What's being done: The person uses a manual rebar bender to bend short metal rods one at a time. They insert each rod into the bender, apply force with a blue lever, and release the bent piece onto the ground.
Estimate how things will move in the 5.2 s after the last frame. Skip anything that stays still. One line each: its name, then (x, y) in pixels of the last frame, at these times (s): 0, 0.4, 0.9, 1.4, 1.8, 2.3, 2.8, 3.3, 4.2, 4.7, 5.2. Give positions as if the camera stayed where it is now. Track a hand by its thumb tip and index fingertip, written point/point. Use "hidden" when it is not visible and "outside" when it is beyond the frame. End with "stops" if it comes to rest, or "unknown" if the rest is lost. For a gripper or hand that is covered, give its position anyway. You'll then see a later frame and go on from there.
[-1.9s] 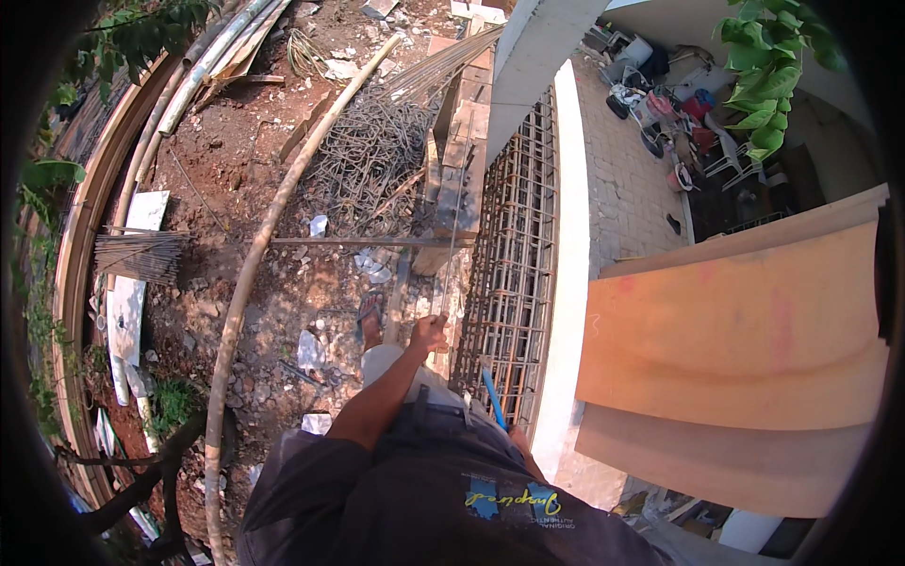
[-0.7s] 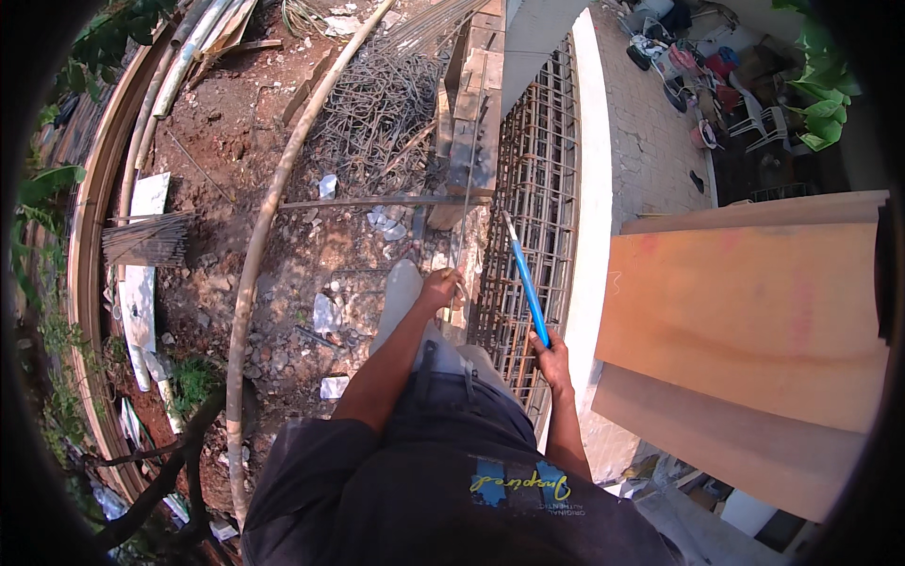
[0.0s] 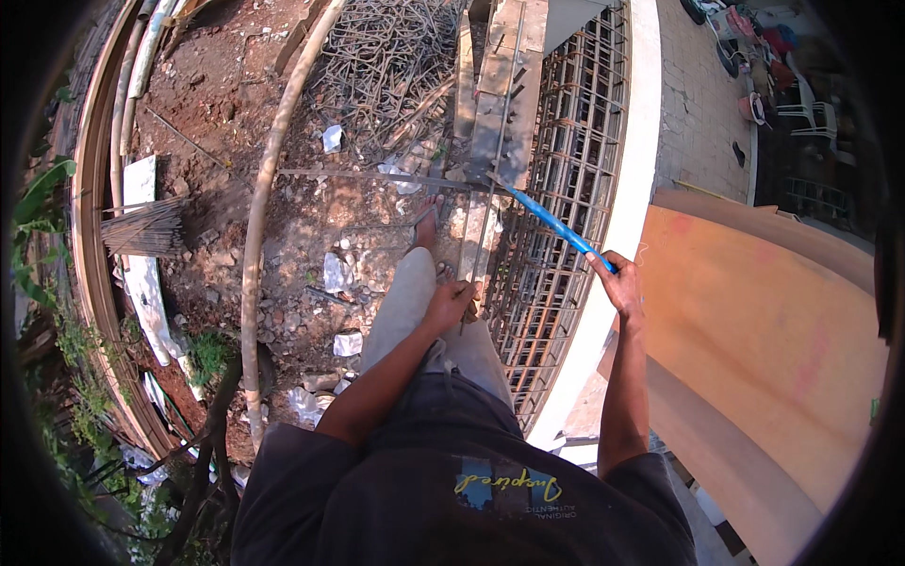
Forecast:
blue-handled bending lever: (557, 226) (561, 219) (556, 228) (557, 229) (557, 237) (474, 246) (471, 245) (468, 241) (416, 230) (475, 272) (591, 321)
short steel rebar rod: (495, 177) (493, 178) (490, 176) (491, 170) (491, 163) (497, 165) (491, 163) (489, 157) (489, 162) (496, 168) (525, 108)
left hand: (479, 284)/(479, 298) (476, 287)/(481, 300) (475, 281)/(478, 296) (471, 278)/(475, 296) (461, 274)/(460, 307) (378, 214)/(352, 236) (379, 216)/(363, 229) (378, 215)/(364, 217) (364, 145)/(343, 150) (384, 167)/(367, 153) (253, 99)/(251, 100)
right hand: (590, 257)/(601, 269) (597, 244)/(610, 256) (582, 257)/(596, 272) (577, 258)/(590, 272) (571, 263)/(586, 279) (462, 292)/(461, 313) (462, 294)/(459, 317) (458, 292)/(456, 309) (390, 260)/(370, 278) (429, 307)/(423, 323) (526, 331)/(536, 317)

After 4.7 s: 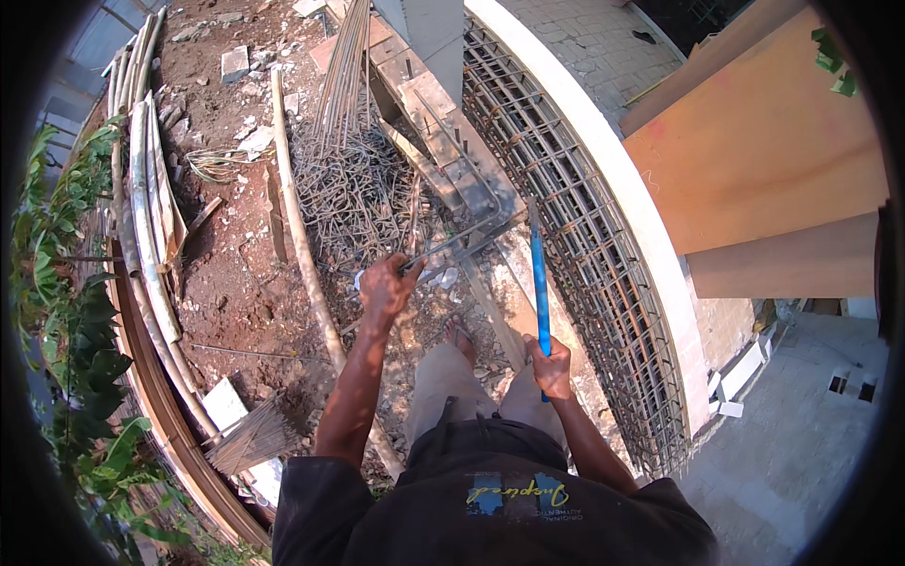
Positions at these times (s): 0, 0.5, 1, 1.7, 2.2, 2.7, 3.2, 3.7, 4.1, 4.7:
blue-handled bending lever: (540, 290) (635, 247) (569, 275) (552, 265) (567, 241) (568, 220) (563, 229) (563, 230) (530, 274) (534, 284)
short steel rebar rod: (496, 208) (476, 153) (487, 185) (489, 182) (484, 185) (478, 195) (482, 193) stops
left hand: (423, 264)/(404, 265) (311, 262)/(306, 267) (399, 224)/(380, 229) (416, 212)/(395, 219) (412, 211)/(390, 221) (406, 214)/(379, 219) (407, 211)/(380, 216) (533, 293)/(546, 311) (462, 292)/(453, 312) (461, 291)/(451, 309)
right hand: (527, 339)/(532, 355) (600, 292)/(600, 279) (546, 302)/(546, 303) (536, 279)/(537, 287) (597, 271)/(604, 280) (595, 224)/(614, 229) (601, 236)/(619, 243) (597, 242)/(621, 249) (547, 313)/(559, 335) (548, 327)/(561, 341)

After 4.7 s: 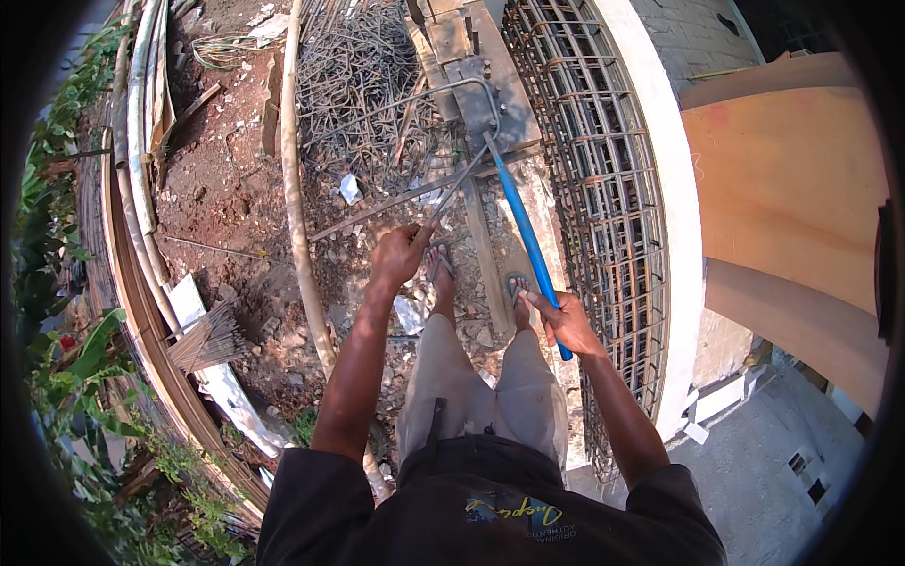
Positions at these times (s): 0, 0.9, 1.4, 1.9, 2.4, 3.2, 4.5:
blue-handled bending lever: (527, 238) (470, 236) (475, 246) (470, 234) (464, 241) (556, 247) (570, 197)
short steel rebar rod: (495, 109) (493, 102) (499, 104) (490, 93) (499, 102) (461, 42) (456, 35)
left hand: (432, 223)/(419, 242) (437, 159)/(408, 98) (412, 150)/(422, 93) (412, 149)/(407, 92) (393, 150)/(411, 97) (430, 109)/(448, 116) (403, 57)/(430, 78)
right hand: (530, 298)/(542, 320) (437, 300)/(439, 318) (418, 303)/(420, 321) (428, 284)/(425, 314) (413, 291)/(409, 312) (501, 305)/(504, 326) (604, 257)/(612, 266)

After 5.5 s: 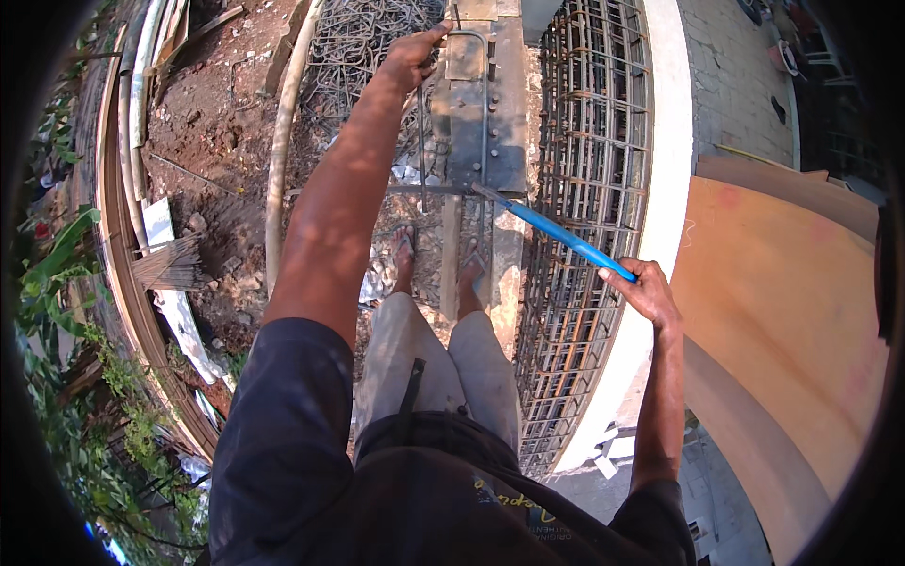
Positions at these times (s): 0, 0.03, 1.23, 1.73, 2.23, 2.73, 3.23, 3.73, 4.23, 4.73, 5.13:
blue-handled bending lever: (560, 233) (560, 234) (553, 240) (486, 260) (485, 258) (440, 249) (434, 242) (416, 234) (473, 292) (475, 327) (511, 279)
short steel rebar rod: (484, 51) (485, 52) (477, 64) (487, 92) (487, 92) (486, 114) (489, 93) (499, 115) (472, 95) (427, 173) (423, 137)
left hand: (452, 23)/(448, 43) (452, 23)/(447, 43) (444, 19)/(433, 30) (449, 15)/(442, 26) (443, 14)/(445, 24) (442, 8)/(440, 21) (440, 12)/(442, 24) (443, 17)/(446, 28) (429, 0)/(453, 20) (351, 185)/(366, 172) (339, 135)/(360, 133)
right hand: (603, 276)/(617, 285) (604, 274)/(618, 283) (579, 276)/(601, 298) (488, 306)/(495, 334) (478, 323)/(484, 336) (412, 311)/(418, 322) (399, 301)/(403, 322) (364, 276)/(365, 284) (432, 345)/(432, 359) (429, 349)/(427, 364) (476, 337)/(478, 352)

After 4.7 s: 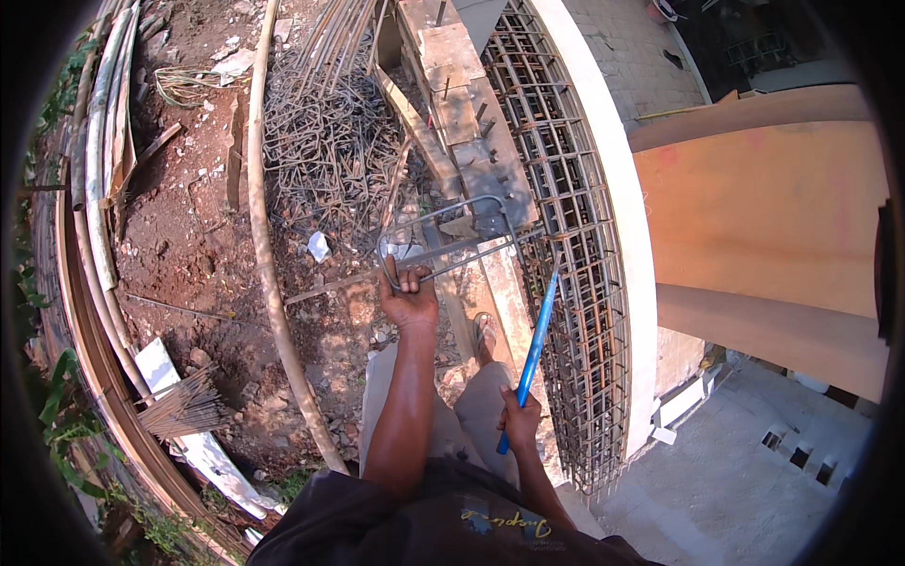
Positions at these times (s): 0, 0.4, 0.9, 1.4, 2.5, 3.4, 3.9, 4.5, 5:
blue-handled bending lever: (534, 351) (550, 297) (559, 260) (559, 260) (564, 247) (534, 281) (531, 282) (488, 296) (421, 292)
short steel rebar rod: (445, 238) (431, 207) (429, 209) (429, 203) (429, 202) (436, 197) stops
left hand: (378, 272)/(389, 254) (352, 227)/(372, 220) (367, 201)/(369, 206) (424, 184)/(383, 188) (419, 179)/(382, 195) (418, 174)/(385, 197) (415, 174)/(383, 193) (406, 174)/(378, 199) (412, 177)/(386, 201)
right hand: (504, 388)/(507, 402) (544, 356)/(549, 368) (598, 292)/(608, 299) (596, 292)/(603, 299) (609, 270)/(623, 276) (559, 327)/(571, 341) (555, 329)/(566, 344) (500, 365)/(503, 372) (388, 339)/(392, 358)

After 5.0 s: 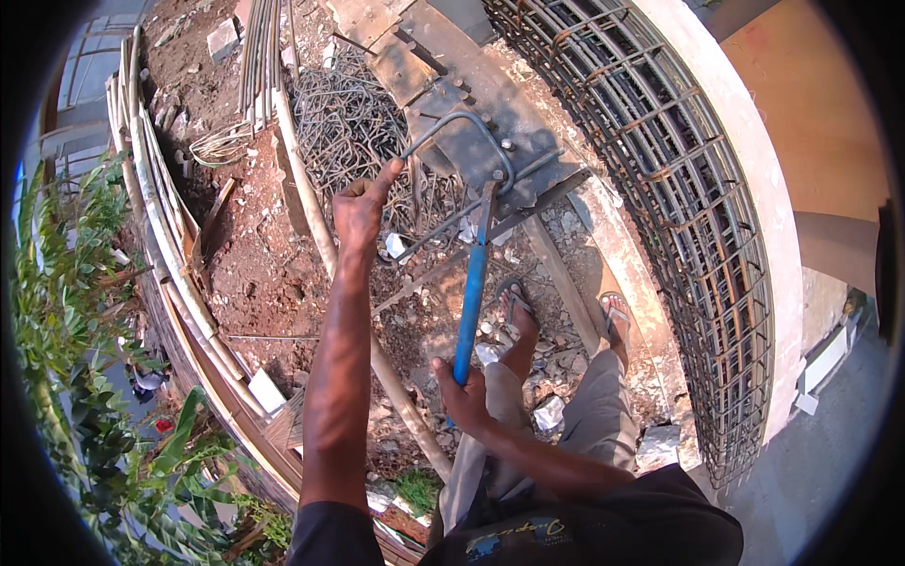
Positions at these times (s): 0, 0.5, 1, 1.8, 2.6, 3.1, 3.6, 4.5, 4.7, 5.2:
blue-handled bending lever: (472, 297) (628, 349) (603, 369) (587, 335) (668, 223) (669, 210) (649, 218) (605, 283) (582, 286) (486, 306)
short steel rebar rod: (441, 177) (422, 214) (436, 130) (456, 124) (448, 127) (440, 133) (440, 134) (459, 123) (444, 137) (454, 162)
left hand: (396, 164)/(377, 206) (392, 252)/(342, 246) (385, 134)/(361, 118) (381, 53)/(386, 78) (374, 59)/(375, 79) (368, 60)/(361, 88) (358, 70)/(359, 92) (372, 76)/(360, 94) (380, 68)/(372, 64) (358, 56)/(366, 78)
right hand: (435, 364)/(442, 385) (616, 421)/(621, 428) (574, 424)/(575, 432) (573, 424)/(580, 424) (730, 253)/(760, 261) (729, 231)/(752, 229) (726, 249)/(763, 260) (639, 367)/(663, 386) (624, 377)/(639, 391) (464, 367)/(476, 388)

